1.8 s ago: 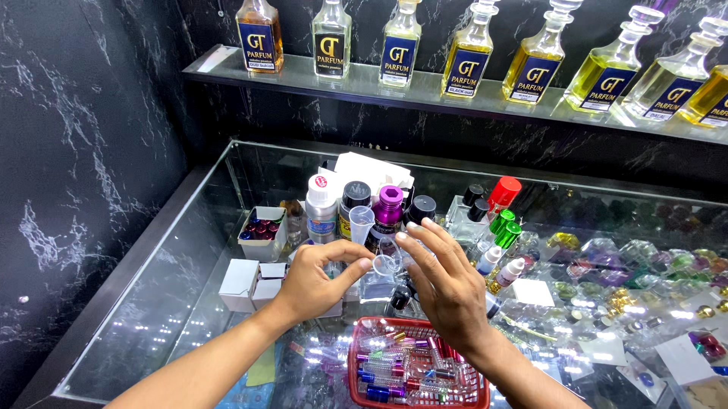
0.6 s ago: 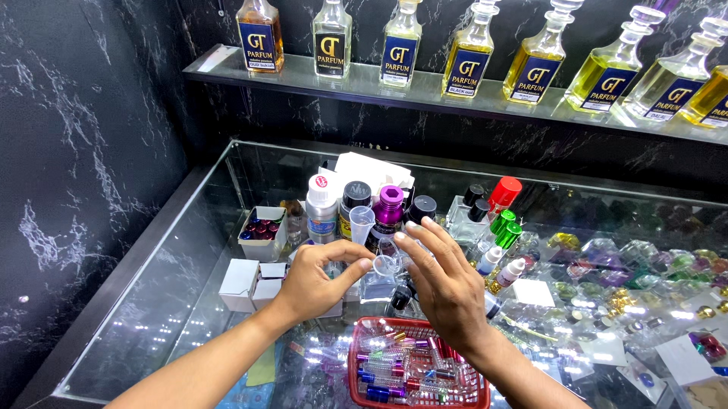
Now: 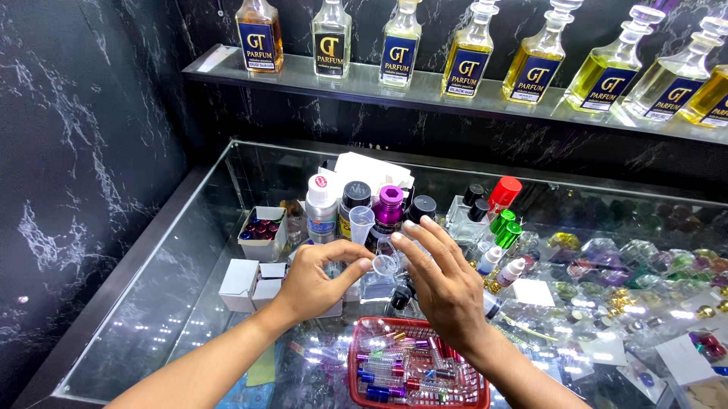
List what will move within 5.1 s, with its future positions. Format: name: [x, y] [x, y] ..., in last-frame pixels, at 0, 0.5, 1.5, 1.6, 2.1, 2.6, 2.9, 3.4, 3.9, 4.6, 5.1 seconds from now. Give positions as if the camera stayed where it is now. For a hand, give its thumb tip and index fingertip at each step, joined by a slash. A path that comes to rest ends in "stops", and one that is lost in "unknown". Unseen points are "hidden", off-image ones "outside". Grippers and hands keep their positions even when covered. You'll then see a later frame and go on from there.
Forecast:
small clear measuring cup: [389, 250] [388, 250] [392, 246] [393, 246] [392, 247] [393, 247] [393, 247] [423, 242] [408, 247] [398, 248] [396, 245]
left hand: [371, 263]/[376, 260] [371, 262]/[375, 261] [371, 263]/[375, 261] [371, 263]/[375, 261] [371, 263]/[375, 261] [371, 263]/[375, 261] [370, 264]/[375, 261] [369, 265]/[375, 260] [375, 275]/[375, 258] [375, 277]/[374, 262] [381, 311]/[383, 263]
right hand: [409, 261]/[397, 237] [410, 259]/[396, 238] [415, 258]/[392, 242] [414, 259]/[392, 243] [415, 259]/[391, 245] [412, 259]/[392, 244] [401, 263]/[402, 233] [409, 259]/[429, 223] [402, 270]/[413, 237] [396, 271]/[397, 250] [401, 276]/[399, 257]

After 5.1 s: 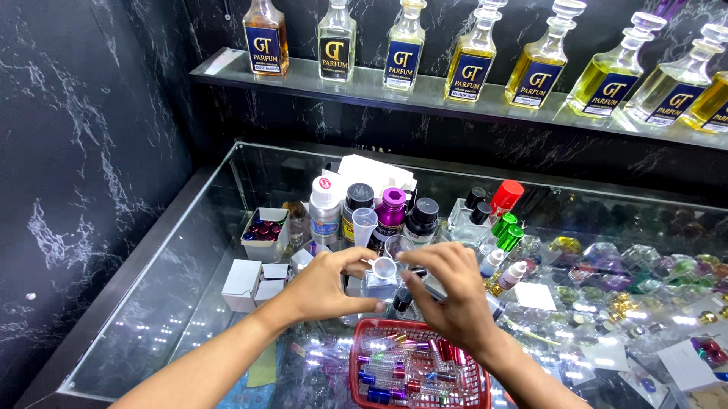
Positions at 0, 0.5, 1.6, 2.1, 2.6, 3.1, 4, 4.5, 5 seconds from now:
small translucent funnel: [384, 268] [390, 264] [397, 260] [397, 260] [397, 260] [397, 260] [397, 260] [397, 260] hidden
square clear glass perfume bottle: [380, 287] [380, 284] [383, 284] [384, 284] [383, 285] [379, 280] [374, 275] [371, 275] [367, 276]
black spray pump: hidden hidden hidden hidden hidden [419, 261] [424, 262] [418, 255] [394, 269]
left hand: [383, 311]/[386, 264] [382, 304]/[385, 270] [378, 299]/[382, 272] [379, 298]/[383, 271] [378, 299]/[384, 271] [373, 294]/[379, 267] [371, 286]/[374, 259] [376, 283]/[380, 257] [379, 290]/[387, 260]
right hand: [403, 277]/[401, 258] [403, 277]/[398, 270] [422, 268]/[420, 266] [420, 278]/[416, 270] [425, 281]/[420, 271] [426, 272]/[421, 261] [434, 251]/[412, 254] [420, 262]/[415, 247] [399, 278]/[392, 256]

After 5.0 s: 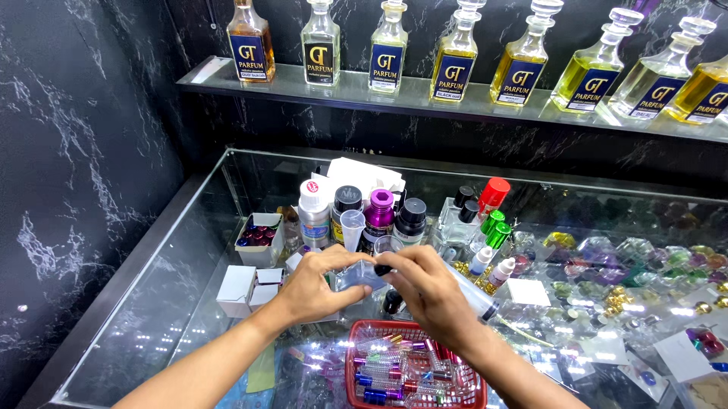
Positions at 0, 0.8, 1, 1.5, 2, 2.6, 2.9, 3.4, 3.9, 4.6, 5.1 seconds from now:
right hand: [388, 277]/[380, 256] [375, 274]/[381, 268] [384, 279]/[381, 262] [381, 269]/[392, 270] [381, 275]/[384, 265] [379, 278]/[378, 266] [384, 271]/[382, 268] [378, 273]/[377, 263] [378, 267]/[392, 272] [378, 268]/[389, 270] [373, 267]/[391, 275]

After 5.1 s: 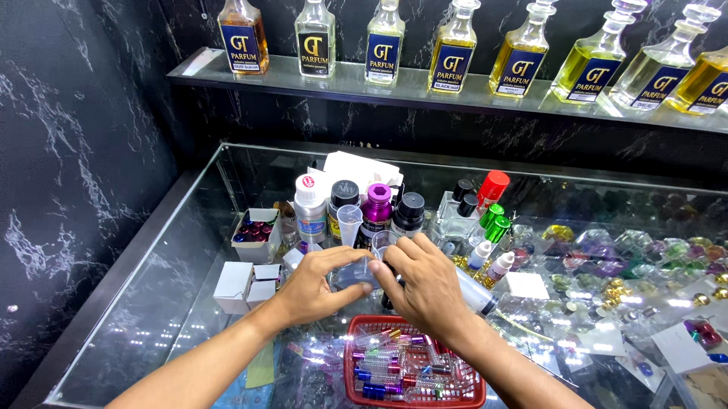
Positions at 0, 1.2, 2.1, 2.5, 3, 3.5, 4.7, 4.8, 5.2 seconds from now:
square clear glass perfume bottle: [351, 275] [346, 271] [349, 273] [349, 274] [348, 275] [348, 276] [354, 286] [357, 285] [380, 286]
glossy black bottle cap: [387, 301] [406, 256] [382, 263] [384, 265] [382, 265] [380, 266] [386, 271] [389, 269] [408, 267]
left hand: [373, 284]/[377, 260] [365, 279]/[367, 258] [367, 282]/[372, 259] [369, 283]/[372, 259] [368, 285]/[372, 261] [368, 285]/[372, 261] [376, 299]/[374, 267] [381, 299]/[377, 264] [399, 304]/[396, 256]
right hand: [371, 264]/[389, 272] [418, 253]/[411, 248] [391, 263]/[392, 252] [393, 270]/[387, 252] [390, 271]/[386, 253] [385, 270]/[392, 260] [383, 287]/[385, 254] [385, 286]/[386, 256] [404, 283]/[402, 257]

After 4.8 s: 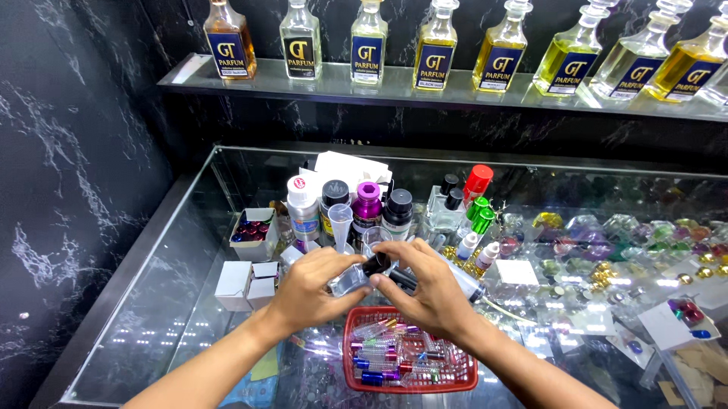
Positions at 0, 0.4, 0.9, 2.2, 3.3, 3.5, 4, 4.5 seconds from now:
square clear glass perfume bottle: [348, 279] [369, 280] [422, 247] hidden hidden hidden hidden hidden
glossy black bottle cap: [377, 264] [394, 262] [443, 226] [456, 209] hidden hidden [459, 207] hidden
left hand: [371, 291]/[366, 259] [388, 296]/[383, 251] [432, 252]/[426, 223] [434, 229]/[432, 214] [428, 216]/[424, 211] [427, 216]/[425, 213] [423, 210]/[422, 206] [427, 212]/[426, 204]
right hand: [374, 279]/[374, 251] [392, 276]/[389, 251] [435, 245]/[437, 214] [450, 225]/[452, 202] [455, 207]/[453, 190] [458, 212]/[452, 194] [463, 219]/[446, 208] [457, 205]/[448, 193]

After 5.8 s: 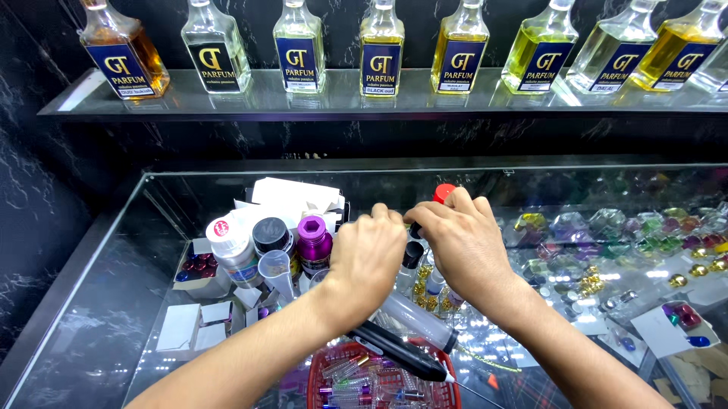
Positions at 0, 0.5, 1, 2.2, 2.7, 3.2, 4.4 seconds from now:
left hand: [383, 232]/[383, 219] [384, 231]/[394, 211] [403, 216]/[403, 206] [382, 259]/[386, 249] [385, 264]/[389, 259] [341, 304]/[360, 291] [299, 307]/[283, 280]
right hand: [420, 230]/[412, 223] [416, 235]/[407, 227] [418, 243]/[412, 221] [410, 258]/[420, 243] [416, 270]/[413, 237] [373, 298]/[378, 290] [333, 310]/[335, 282]

